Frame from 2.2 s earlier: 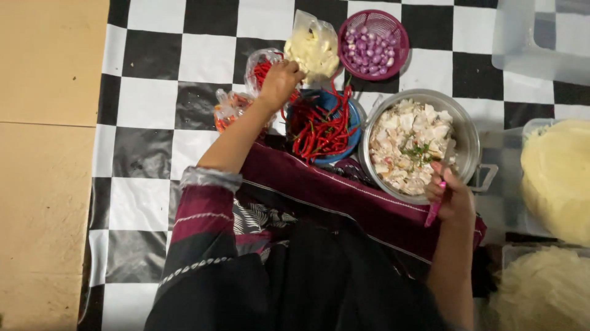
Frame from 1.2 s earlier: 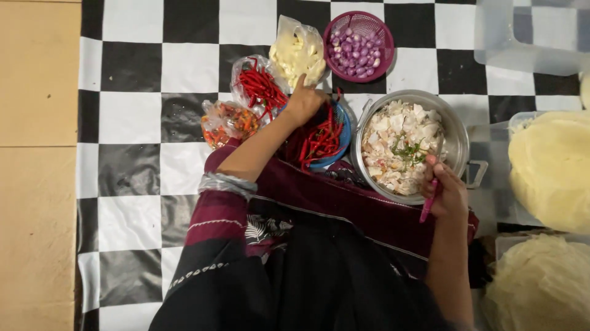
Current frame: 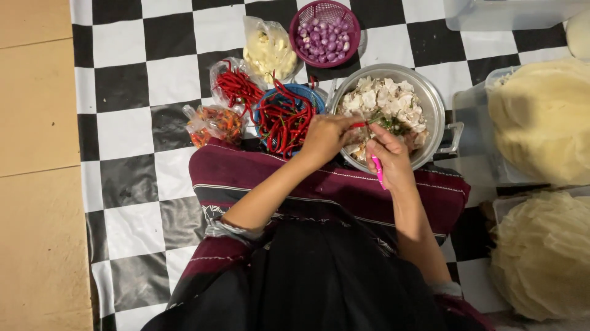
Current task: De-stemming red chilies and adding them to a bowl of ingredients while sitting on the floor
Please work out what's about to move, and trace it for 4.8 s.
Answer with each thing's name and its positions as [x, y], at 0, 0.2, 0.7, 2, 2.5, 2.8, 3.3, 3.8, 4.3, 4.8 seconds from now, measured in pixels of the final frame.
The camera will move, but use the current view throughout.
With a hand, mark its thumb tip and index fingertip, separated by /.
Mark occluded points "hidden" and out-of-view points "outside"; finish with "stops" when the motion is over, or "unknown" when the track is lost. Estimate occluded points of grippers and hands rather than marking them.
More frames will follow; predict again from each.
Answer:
pink-handled knife: [375, 156] [382, 158] [401, 155] [395, 147] [383, 145] [389, 147] [390, 141] [400, 141] [263, 79] hidden
clear plastic bag of long red chilies: [235, 84] [235, 84] [235, 84] [235, 84] [235, 84] [235, 84] [235, 84] [233, 79] [223, 77] [233, 85]
long red chili: hidden hidden hidden [306, 68] [358, 114] [364, 118] [364, 143] hidden hidden hidden
left hand: [356, 133]/[361, 118] [360, 132]/[361, 128] [316, 109]/[318, 115] [309, 72]/[302, 57] [349, 111]/[345, 92] [356, 116]/[351, 99] [359, 139]/[368, 133] [237, 76]/[242, 74] [232, 78]/[239, 71] [225, 98]/[223, 100]
right hand: [371, 143]/[373, 123] [378, 143]/[380, 125] [404, 129]/[394, 126] [395, 130]/[391, 121] [384, 132]/[383, 110] [391, 132]/[386, 111] [397, 123]/[385, 121] [405, 117]/[398, 122] [242, 64]/[247, 60] [240, 90]/[243, 82]

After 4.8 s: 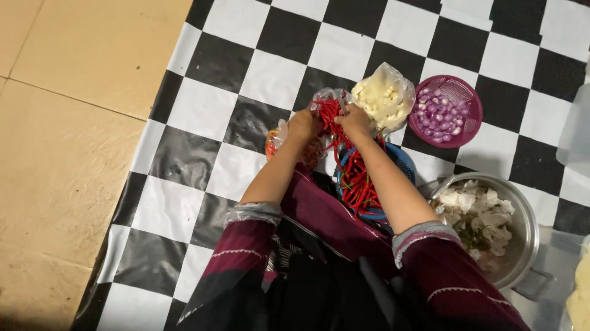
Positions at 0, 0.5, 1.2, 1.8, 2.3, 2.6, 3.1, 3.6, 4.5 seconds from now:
pink-handled knife: hidden hidden hidden [359, 139] [360, 127] [351, 138] [341, 124] [352, 117] [383, 115]
clear plastic bag of long red chilies: [329, 111] [323, 112] [323, 105] [323, 108] [324, 102] [325, 102] [322, 95] [321, 102] [338, 109]
left hand: [315, 120]/[312, 120] [305, 104]/[300, 106] [311, 88]/[309, 92] [312, 122]/[302, 125] [315, 124]/[311, 121] [319, 125]/[311, 120] [331, 125]/[324, 120] [303, 118]/[297, 115] [320, 107]/[319, 95]
right hand: [334, 119]/[340, 113] [332, 122]/[335, 115] [321, 117]/[326, 109] [343, 123]/[345, 125] [345, 112]/[345, 111] [336, 131]/[343, 123] [331, 106]/[342, 101] [345, 96]/[339, 94] [376, 95]/[379, 89]

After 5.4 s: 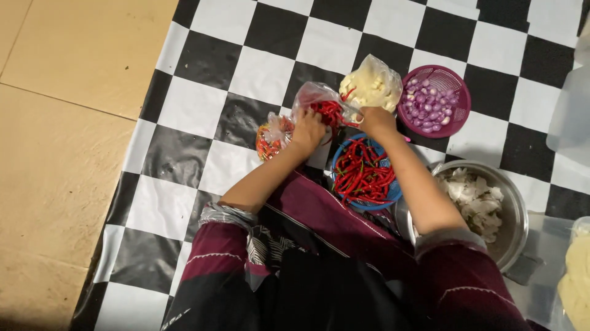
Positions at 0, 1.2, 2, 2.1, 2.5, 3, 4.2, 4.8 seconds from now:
pink-handled knife: [383, 131] [382, 126] [343, 121] [357, 113] [362, 116] [368, 119] [424, 219] [474, 264]
long red chili: hidden [368, 99] [335, 93] [351, 91] [350, 103] [360, 110] [416, 183] [441, 226]
left hand: [320, 132]/[321, 132] [331, 144]/[320, 138] [298, 109]/[304, 89] [298, 111]/[304, 95] [306, 116]/[311, 112] [320, 135]/[319, 125] [415, 200]/[416, 172] [444, 226]/[454, 221]
right hand: [360, 126]/[360, 121] [356, 112]/[355, 103] [320, 102]/[325, 96] [334, 93]/[339, 90] [346, 120]/[350, 117] [355, 105]/[357, 100] [417, 183]/[413, 176] [479, 246]/[487, 224]

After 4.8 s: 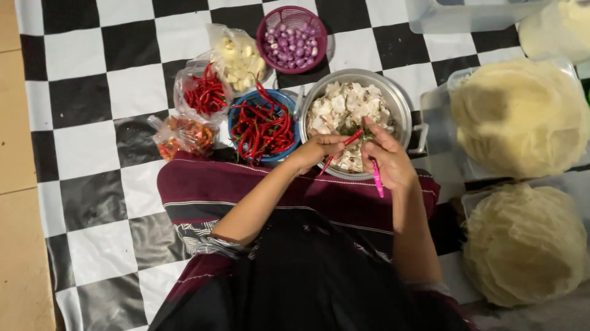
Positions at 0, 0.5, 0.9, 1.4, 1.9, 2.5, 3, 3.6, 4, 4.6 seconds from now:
pink-handled knife: [373, 162] [375, 159] [396, 159] [384, 155] [371, 150] [350, 155] [354, 154] [389, 149] [387, 148] [377, 151]
long red chili: [342, 145] [359, 139] [210, 73] hidden hidden hidden hidden hidden hidden hidden
long red chili: [267, 97] [267, 97] [267, 97] [267, 97] [280, 100] [298, 106] [328, 126] [225, 74] hidden hidden
long red chili: hidden hidden hidden hidden hidden [266, 99] [266, 99] [266, 99] [266, 99] [287, 107]
left hand: [342, 144]/[351, 135] [348, 156]/[360, 134] [228, 87]/[236, 86] [221, 87]/[222, 86] [275, 97]/[275, 99] [298, 112]/[297, 100] [327, 136]/[330, 120] [217, 85]/[223, 74] [220, 92]/[220, 90] [250, 96]/[253, 95]
right hand: [369, 145]/[368, 123] [370, 132]/[368, 126] [399, 128]/[393, 126] [386, 129]/[376, 123] [374, 130]/[359, 125] [347, 142]/[344, 120] [348, 137]/[351, 118] [393, 123]/[387, 120] [391, 124]/[382, 122] [382, 134]/[365, 129]

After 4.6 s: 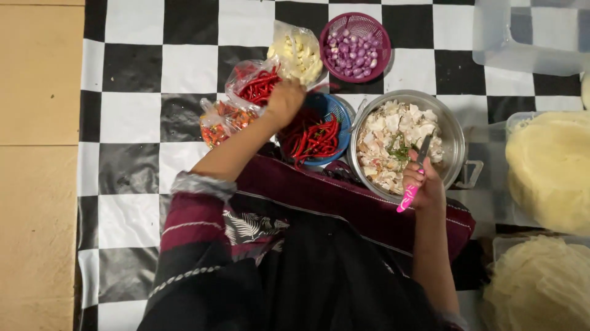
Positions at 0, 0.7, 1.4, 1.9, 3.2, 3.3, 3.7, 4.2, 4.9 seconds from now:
pink-handled knife: [418, 176] [397, 180] [422, 175] [430, 176] [390, 181] [395, 181] [393, 175] [429, 178] [417, 175]
long red chili: [343, 117] [368, 134] [362, 128] hidden hidden hidden hidden hidden hidden
long red chili: hidden hidden hidden hidden [365, 156] [369, 158] [370, 164] [277, 73] hidden
left hand: [298, 95]/[300, 95] [377, 139]/[374, 136] [348, 129]/[356, 122] [251, 89]/[254, 90] [380, 143]/[381, 145] [382, 145]/[385, 146] [384, 158]/[385, 152] [277, 89]/[283, 86] [308, 107]/[303, 103]
right hand: [427, 160]/[410, 151] [399, 166]/[401, 148] [434, 154]/[416, 146] [442, 156]/[427, 153] [389, 167]/[392, 144] [394, 166]/[397, 145] [396, 159]/[398, 150] [436, 159]/[428, 155] [424, 158]/[416, 148]

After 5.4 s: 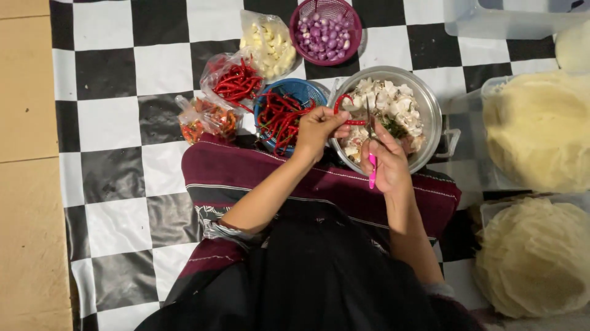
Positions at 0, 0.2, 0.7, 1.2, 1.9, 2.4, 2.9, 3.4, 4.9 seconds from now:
pink-handled knife: [372, 153] [376, 154] [376, 151] [412, 152] [405, 149] [399, 150] [371, 157] [372, 153] [396, 136]
long red chili: [337, 110] [344, 114] [368, 144] hidden hidden hidden hidden hidden hidden
long red chili: hidden hidden hidden hidden hidden [285, 89] [340, 121] [357, 152] hidden
left hand: [346, 113]/[341, 116] [354, 118]/[348, 120] [368, 144]/[367, 139] [238, 77]/[244, 78] [282, 111]/[279, 106] [286, 109]/[282, 100] [356, 124]/[352, 118] [357, 138]/[365, 137] [285, 94]/[282, 89]
right hand: [374, 145]/[374, 121] [377, 144]/[378, 129] [380, 135]/[375, 131] [418, 136]/[410, 134] [411, 131]/[399, 131] [403, 135]/[395, 125] [373, 146]/[369, 129] [374, 134]/[373, 139] [387, 139]/[394, 126]

